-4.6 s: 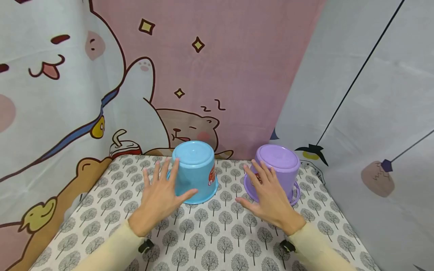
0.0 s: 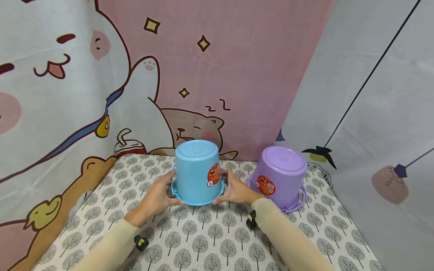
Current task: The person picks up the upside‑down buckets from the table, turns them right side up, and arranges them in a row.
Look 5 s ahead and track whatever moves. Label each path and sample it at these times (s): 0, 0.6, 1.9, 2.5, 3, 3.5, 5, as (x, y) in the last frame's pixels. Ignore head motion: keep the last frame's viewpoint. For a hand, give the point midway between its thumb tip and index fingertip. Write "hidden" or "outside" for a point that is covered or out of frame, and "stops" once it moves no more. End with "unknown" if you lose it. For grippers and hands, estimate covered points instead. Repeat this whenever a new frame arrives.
blue plastic bucket: (197, 172) (196, 167) (198, 153) (199, 158) (198, 167) (198, 171) (174, 167)
left hand: (183, 186) (179, 184) (172, 173) (175, 176) (174, 177) (172, 175) (155, 158)
right hand: (221, 186) (223, 180) (235, 169) (237, 170) (234, 177) (230, 178) (210, 166)

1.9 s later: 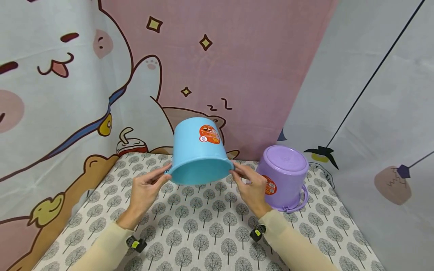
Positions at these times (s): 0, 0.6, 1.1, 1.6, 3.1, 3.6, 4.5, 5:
blue plastic bucket: (199, 152) (200, 157) (200, 166) (199, 170) (176, 166) stops
left hand: (174, 172) (177, 175) (175, 176) (174, 174) (156, 156) (189, 168) (250, 188) (258, 184)
right hand: (236, 168) (239, 169) (236, 176) (232, 177) (211, 165) (231, 181) (280, 207) (303, 201)

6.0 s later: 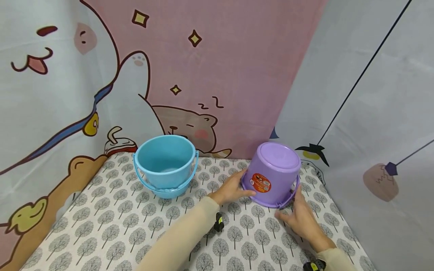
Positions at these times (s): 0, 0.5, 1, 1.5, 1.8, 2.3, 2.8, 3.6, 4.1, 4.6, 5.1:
purple plastic bucket: (273, 175) (272, 170) (268, 165) (268, 159) (267, 156) (266, 154) (265, 155) (255, 171) (249, 167) (245, 169) (244, 171)
left hand: (256, 179) (257, 176) (250, 166) (245, 158) (242, 158) (237, 165) (236, 167) (234, 175) (229, 171) (226, 168) (227, 165)
right hand: (293, 198) (293, 192) (293, 190) (294, 189) (294, 185) (297, 183) (300, 180) (292, 178) (281, 180) (276, 178) (276, 175)

